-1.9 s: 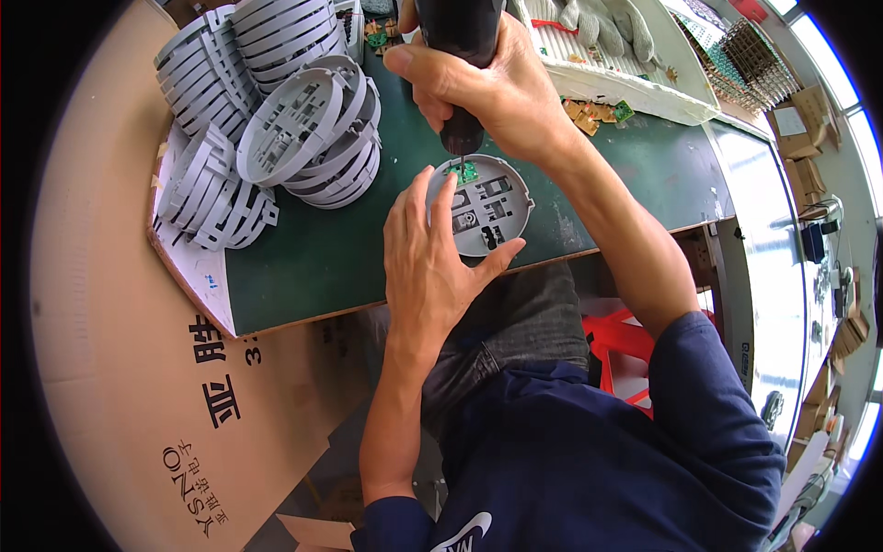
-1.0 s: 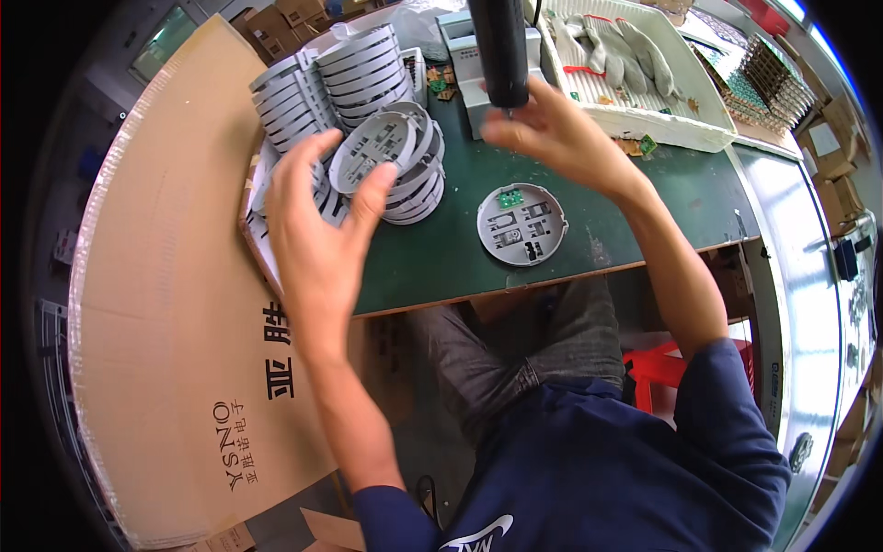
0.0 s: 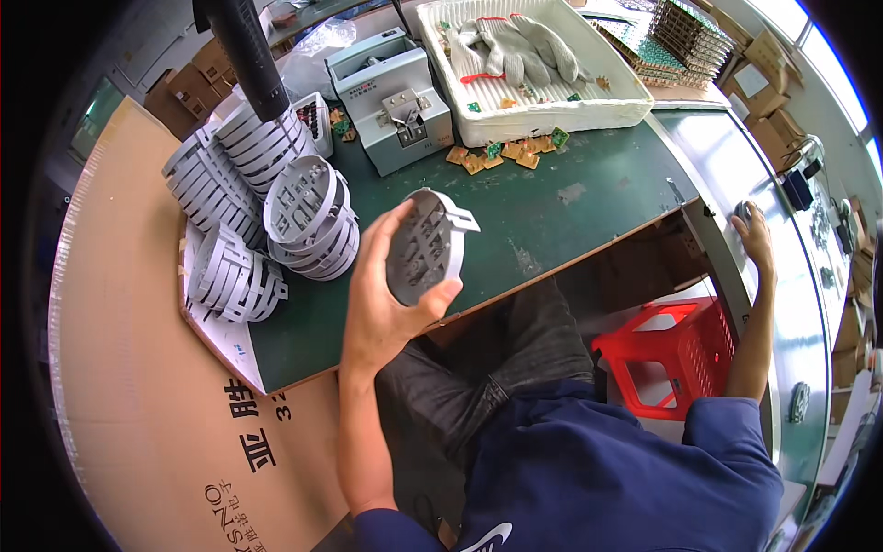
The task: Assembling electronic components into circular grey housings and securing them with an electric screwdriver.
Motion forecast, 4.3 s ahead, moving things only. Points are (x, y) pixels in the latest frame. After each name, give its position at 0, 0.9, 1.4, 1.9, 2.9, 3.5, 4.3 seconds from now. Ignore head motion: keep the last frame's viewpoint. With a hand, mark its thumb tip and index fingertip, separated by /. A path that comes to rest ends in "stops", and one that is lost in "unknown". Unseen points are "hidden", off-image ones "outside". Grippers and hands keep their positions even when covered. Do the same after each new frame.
round grey housing with green board: (744, 214) (739, 281) stops
round grey housing: (425, 248) (381, 279) (441, 248) (431, 248) stops
small green and tan circuit board: (559, 137) (531, 164) (511, 184) (480, 233) (492, 245) (477, 244) (440, 195)
left hand: (454, 289)/(408, 210) (305, 291)/(388, 234) (476, 270)/(428, 212) (470, 241)/(463, 221) (483, 258)/(476, 248) (469, 262)/(460, 248) (441, 250)/(413, 228)
right hand: (736, 216)/(744, 198) (532, 174)/(532, 158) (506, 193)/(490, 167) (484, 243)/(460, 209) (496, 254)/(472, 235) (483, 251)/(460, 236) (449, 205)/(429, 194)

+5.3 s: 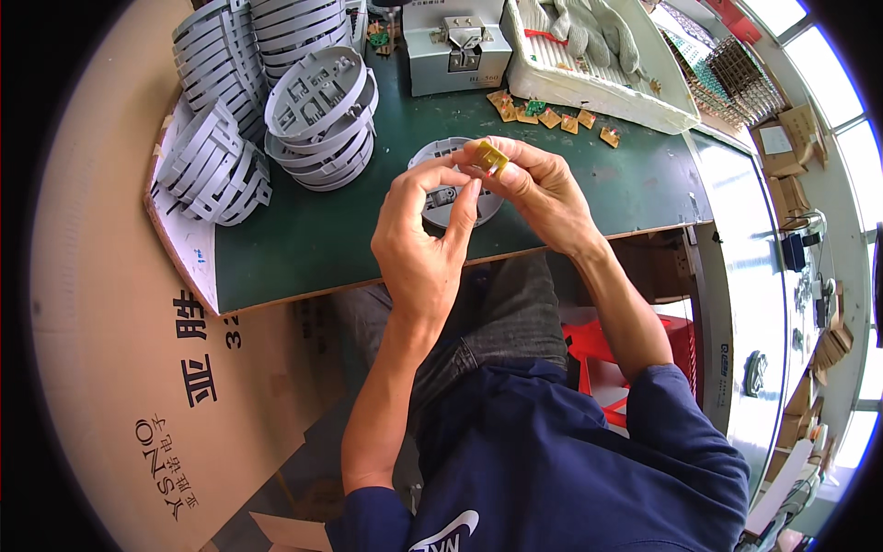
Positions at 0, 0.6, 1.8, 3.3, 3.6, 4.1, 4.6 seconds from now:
small green and tan circuit board: (490, 157) (479, 160) (445, 147) (453, 153) (453, 154) (465, 152) (447, 164)
left hand: (476, 187)/(462, 173) (477, 189)/(462, 179) (504, 214)/(434, 150) (489, 217)/(420, 150) (490, 220)/(422, 149) (454, 181)/(442, 166) (442, 186)/(441, 174)
right hand: (494, 171)/(464, 147) (482, 176)/(461, 150) (472, 166)/(458, 142) (480, 148)/(438, 149) (481, 149)/(442, 147) (491, 161)/(454, 137) (456, 197)/(434, 141)

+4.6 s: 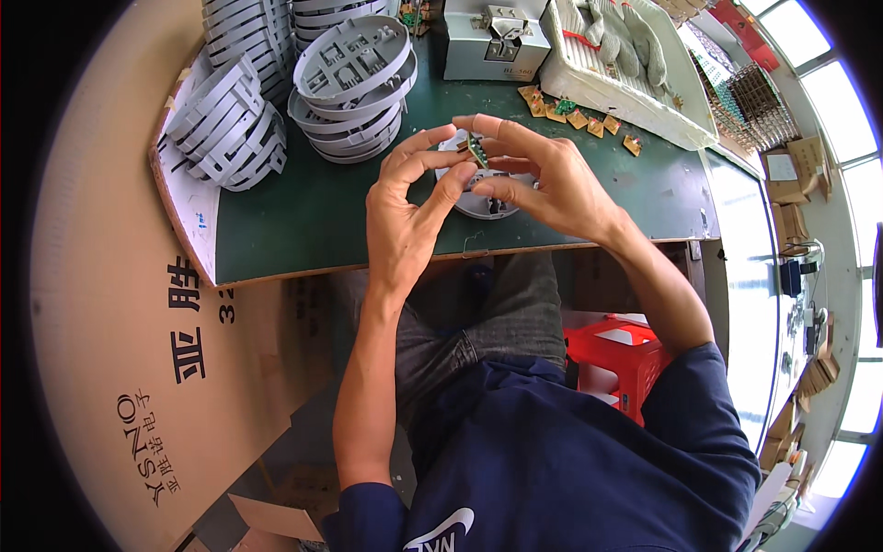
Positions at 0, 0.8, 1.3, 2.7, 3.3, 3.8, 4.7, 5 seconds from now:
small green and tan circuit board: (476, 150) (483, 158) (525, 147) (480, 141) stops
left hand: (470, 172)/(469, 159) (479, 179)/(473, 167) (496, 193)/(465, 141) (517, 211)/(464, 144) (513, 215)/(464, 144) (515, 217)/(444, 120) stops
right hand: (481, 184)/(464, 126) (490, 183)/(470, 137) (526, 167)/(503, 130) (500, 152)/(490, 124) (509, 152)/(499, 132) (509, 144)/(465, 138) (510, 145)/(470, 137) (502, 156)/(481, 124)

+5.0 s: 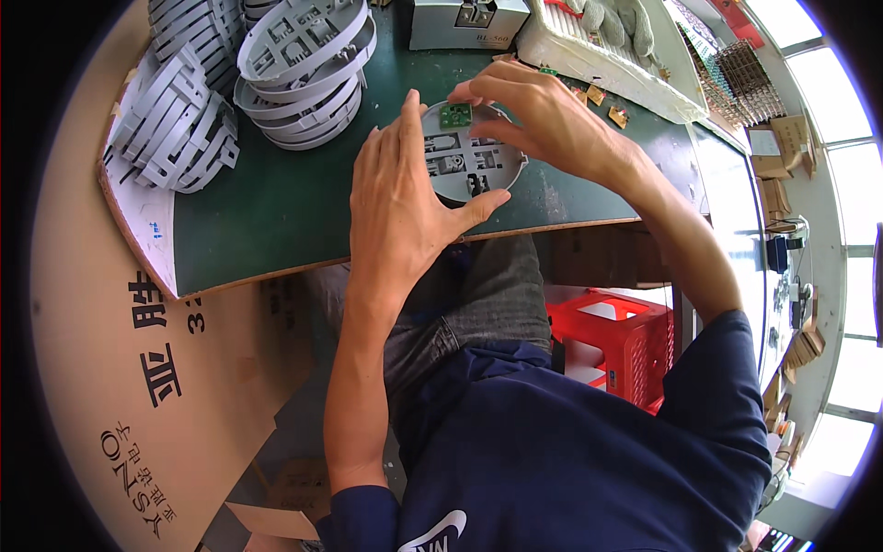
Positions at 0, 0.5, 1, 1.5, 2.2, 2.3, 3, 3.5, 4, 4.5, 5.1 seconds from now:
small green and tan circuit board: (455, 115) (458, 114) (492, 99) (484, 120) (494, 120) (494, 121) (499, 126) (471, 98) (450, 112) stops
left hand: (496, 195)/(412, 93) (498, 196)/(415, 94) (465, 145)/(455, 118) (464, 150)/(460, 130) (487, 151)/(470, 129) (487, 150)/(471, 131) (476, 157)/(471, 139) (523, 187)/(428, 110) (510, 185)/(434, 114) stops
right hand: (477, 132)/(454, 97) (473, 123)/(460, 99) (510, 118)/(477, 96) (513, 134)/(467, 108) (500, 142)/(468, 110) (502, 142)/(470, 110) (513, 142)/(471, 118) (492, 109)/(473, 83) (471, 120)/(457, 95) (469, 117)/(458, 96) (470, 123)/(476, 109)

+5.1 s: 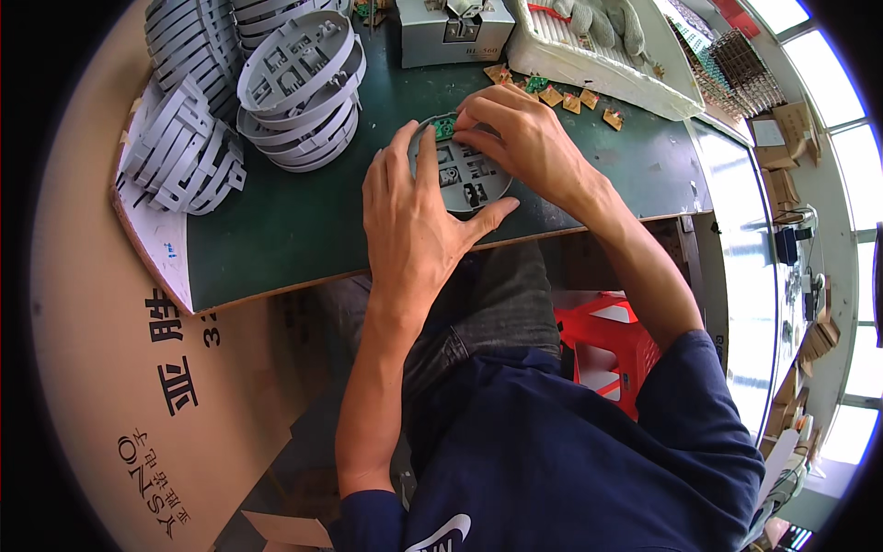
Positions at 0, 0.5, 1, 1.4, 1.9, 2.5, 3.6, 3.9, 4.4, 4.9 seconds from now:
black electric screwdriver: hidden hidden outside outside outside (494, 0) outside outside outside outside
round grey housing: (461, 163) (459, 164) (461, 164) (462, 167) (461, 169) (460, 168) (459, 167) (471, 164) (459, 161) (562, 134)
round grey housing: (295, 62) (295, 62) (295, 62) (295, 62) (295, 62) (295, 62) (295, 62) (295, 62) (308, 55) (327, 142)
left hand: (501, 198)/(430, 135) (508, 200)/(429, 138) (499, 198)/(424, 136) (497, 201)/(432, 131) (501, 205)/(430, 138) (496, 201)/(431, 135) (493, 196)/(430, 131) (472, 196)/(422, 137) (355, 77)/(290, 55) (387, 197)/(297, 82)
right hand: (463, 137)/(468, 123) (466, 146)/(464, 132) (473, 59)/(481, 39) unknown

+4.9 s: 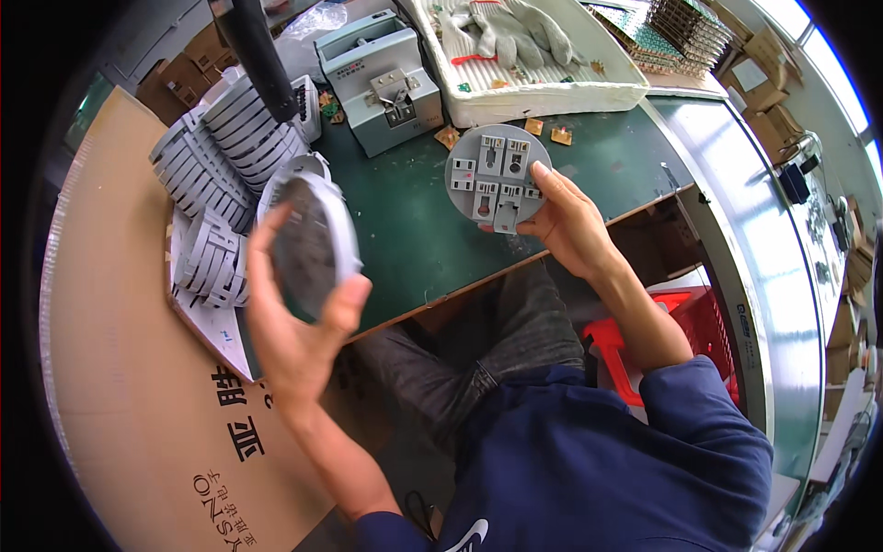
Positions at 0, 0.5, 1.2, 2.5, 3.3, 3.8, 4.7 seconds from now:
round grey housing: (498, 178) (586, 172) (675, 177) (741, 205) stops
round grey housing: (315, 248) (416, 243) (409, 241) (415, 239) (419, 237) (415, 216) (446, 212)
small green and tan circuit board: (518, 138) (518, 138) (518, 138) (518, 138) (511, 154) (506, 166) (492, 169)
left hand: (356, 278)/(284, 210) (444, 263)/(394, 209) (440, 259)/(388, 208) (452, 265)/(378, 205) (459, 259)/(377, 196) (428, 263)/(375, 203) (487, 241)/(420, 177)
right hand: (540, 159)/(500, 159) (624, 167)/(584, 158) (696, 174)/(673, 171) (748, 163)/(768, 165) (514, 149)/(517, 136) (506, 169)/(489, 157) (489, 183)/(489, 159)

